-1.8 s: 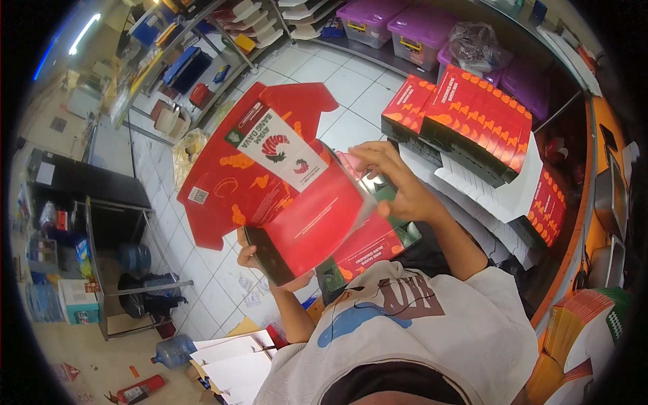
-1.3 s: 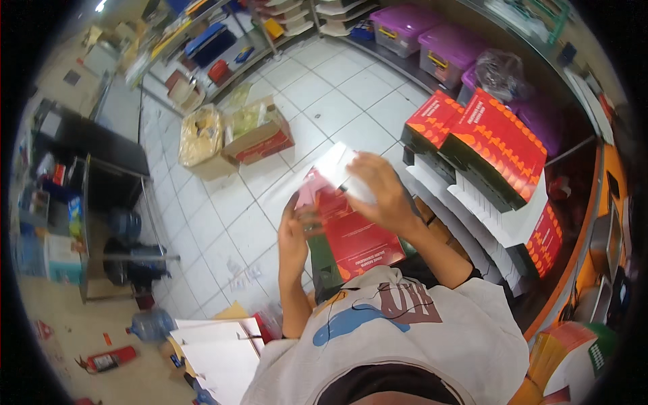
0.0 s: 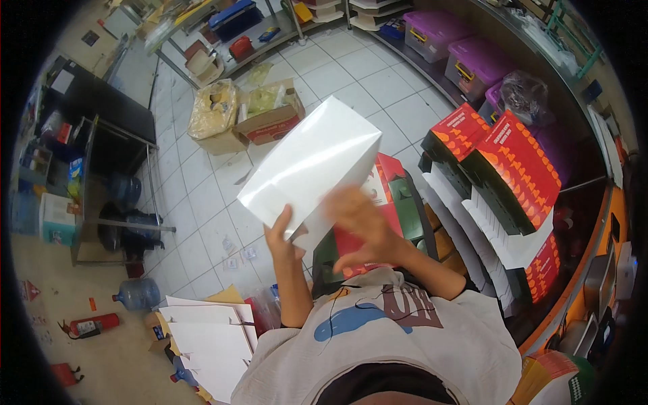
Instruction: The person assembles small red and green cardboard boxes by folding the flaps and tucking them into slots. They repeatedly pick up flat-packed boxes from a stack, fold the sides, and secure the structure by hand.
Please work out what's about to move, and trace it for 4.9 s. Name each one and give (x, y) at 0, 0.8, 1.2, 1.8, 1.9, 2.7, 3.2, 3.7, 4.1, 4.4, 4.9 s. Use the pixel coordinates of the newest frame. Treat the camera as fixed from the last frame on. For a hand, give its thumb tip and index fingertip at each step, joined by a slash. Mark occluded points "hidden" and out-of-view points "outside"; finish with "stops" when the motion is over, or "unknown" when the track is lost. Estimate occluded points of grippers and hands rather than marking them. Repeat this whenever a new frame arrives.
red and green cardboard box: (309, 167) (369, 160) (364, 221) (360, 192) (355, 187) (349, 201) (206, 187) (207, 222) (185, 230) (190, 232) (203, 221)
stack of flat box blanks: (380, 208) (380, 208) (380, 208) (380, 208) (380, 208) (380, 208) (364, 219) (367, 205) (322, 147) (361, 220) (355, 219)
left hand: (287, 206)/(280, 192) (276, 203)/(262, 200) (352, 241)/(352, 200) (322, 217)/(304, 204) (314, 212)/(297, 197) (328, 198)/(325, 198) (180, 230)/(184, 231) (180, 246)/(180, 245) (161, 268)/(161, 267) (163, 262)/(165, 261) (182, 249)/(180, 247)
right hand: (333, 242)/(329, 200) (427, 167)/(402, 135) (392, 235)/(391, 213) (404, 205)/(402, 185) (401, 200)/(401, 181) (404, 183)/(407, 175) (401, 222)/(418, 206) (389, 201)/(387, 177) (372, 211)/(367, 205) (350, 273)/(346, 266) (372, 190)/(382, 172)

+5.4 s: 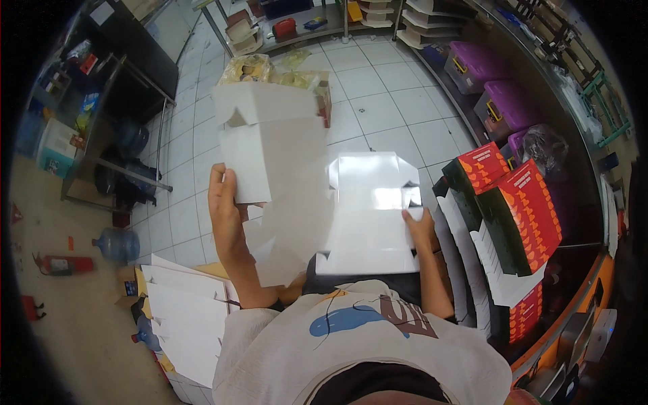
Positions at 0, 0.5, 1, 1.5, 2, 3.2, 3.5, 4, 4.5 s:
red and green cardboard box: (275, 172) (388, 179) (375, 88) (346, 142) (344, 183) (333, 175) (344, 151) (370, 169) (377, 154)
stack of flat box blanks: (369, 213) (403, 242) stops
left hand: (231, 167)/(237, 166) (370, 178)/(372, 175) (180, 199)/(222, 112) (314, 178)/(304, 166) (331, 183)/(326, 175) (314, 150)/(324, 148) (336, 153)/(350, 146) (293, 128)/(313, 144) (344, 159)/(345, 170)
right hand: (402, 212)/(418, 211) (396, 207)/(406, 165) (456, 166)/(454, 148) (382, 175)/(389, 170) (341, 195)/(339, 193) (372, 197)/(357, 173) (358, 192)/(354, 166) (399, 195)/(387, 197) (413, 188)/(418, 192)

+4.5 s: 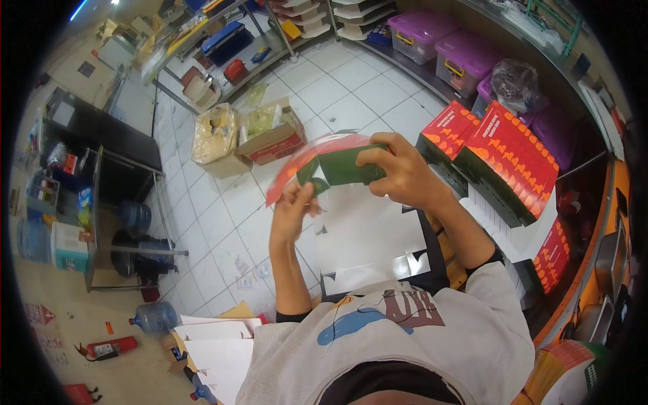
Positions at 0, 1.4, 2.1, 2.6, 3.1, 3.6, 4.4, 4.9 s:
red and green cardboard box: (332, 165) (332, 203) (338, 204) (338, 179) (379, 197) (572, 223) (547, 210) (538, 212)
left hand: (307, 181)/(312, 190) (343, 207)/(347, 204) (320, 210)/(302, 194) (349, 233)/(331, 205) (274, 250)/(284, 191) (539, 192)/(543, 168) (527, 200)/(536, 171) unknown
right hand: (377, 183)/(381, 186) (360, 195)/(358, 183) (364, 196)/(378, 198) (356, 220)/(380, 225) (429, 272)/(427, 234) (555, 252)/(558, 248) (521, 212)/(527, 222) (506, 229)/(510, 223)

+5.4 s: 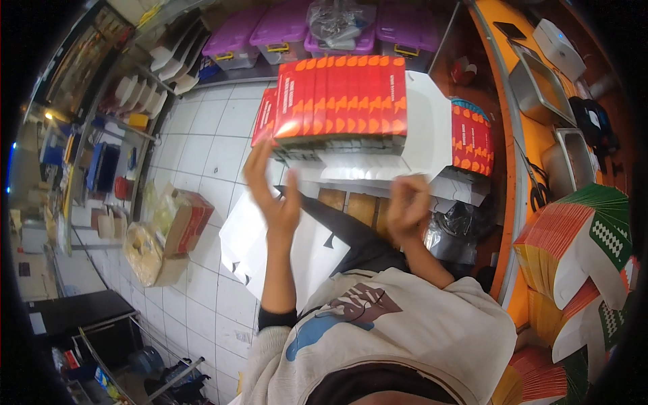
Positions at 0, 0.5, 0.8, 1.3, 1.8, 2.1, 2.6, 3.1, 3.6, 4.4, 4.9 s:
red and green cardboard box: hidden (278, 250) (279, 249) (214, 271) (212, 276) (198, 267) (190, 269) (176, 282) (190, 252) (218, 262) (213, 258)
left hand: (292, 168)/(268, 142) (285, 292)/(260, 298) (319, 274)/(293, 262) (224, 272)/(229, 262) (190, 284)/(193, 272) (201, 268)/(205, 255) (167, 292)/(176, 273) (177, 277)/(191, 279) (240, 271)/(233, 258) (234, 256)/(242, 251) (208, 262)/(190, 257)
right hand: (391, 181)/(398, 172) (314, 237)/(310, 216) (320, 267)/(298, 250) (263, 271)/(237, 265) (241, 263)/(221, 270) (233, 262)/(206, 264) (226, 259)/(221, 267) (207, 267)/(207, 275) (188, 201)/(176, 201) (226, 242)/(223, 228) (228, 232)/(235, 224)

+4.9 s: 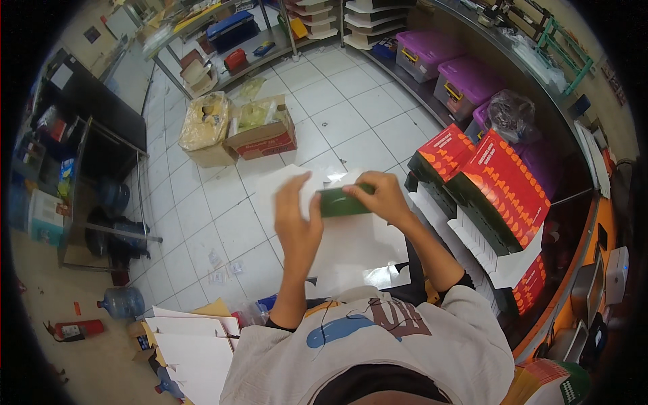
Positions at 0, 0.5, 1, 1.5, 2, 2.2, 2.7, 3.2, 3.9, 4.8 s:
red and green cardboard box: (326, 197) (332, 167) (366, 186) (571, 263) (540, 246) (539, 244) (535, 244) (535, 250) stops
left hand: (312, 195)/(304, 175) (326, 196)/(317, 180) (333, 246)/(301, 192) (513, 210)/(521, 178) (515, 233)/(528, 204) (515, 234)/(528, 204) unknown
right hand: (348, 189)/(357, 188) (357, 199)/(381, 209) (367, 256)/(372, 217) (537, 322)/(546, 318) (508, 259)/(516, 259) (503, 247)/(512, 250) (503, 255)/(508, 251) (509, 259)/(514, 256) (372, 257)/(396, 237) (380, 257)/(401, 240)

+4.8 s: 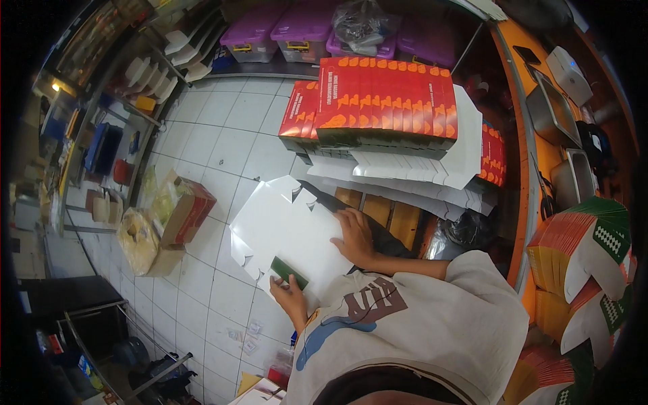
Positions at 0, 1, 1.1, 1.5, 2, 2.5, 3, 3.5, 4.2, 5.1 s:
red and green cardboard box: (292, 241) (225, 251) (213, 246) (209, 248) (210, 215) (212, 220) (243, 214) (223, 219) (207, 228) (225, 220)
left hand: (290, 276)/(272, 276) (207, 264)/(215, 248) (200, 270)/(206, 249) (190, 267)/(192, 244) (221, 225)/(231, 210) (219, 235)/(228, 214) (219, 241)/(229, 240) (221, 230)/(229, 227) (216, 239)/(214, 227) (202, 254)/(214, 262)
right hand: (333, 240)/(336, 214) (272, 249)/(259, 227) (270, 258)/(250, 256) (259, 246)/(241, 260) (245, 240)/(223, 228) (245, 238)/(225, 227) (286, 218)/(285, 221) (266, 225)/(273, 227) (269, 228)/(276, 238) (280, 224)/(291, 220)

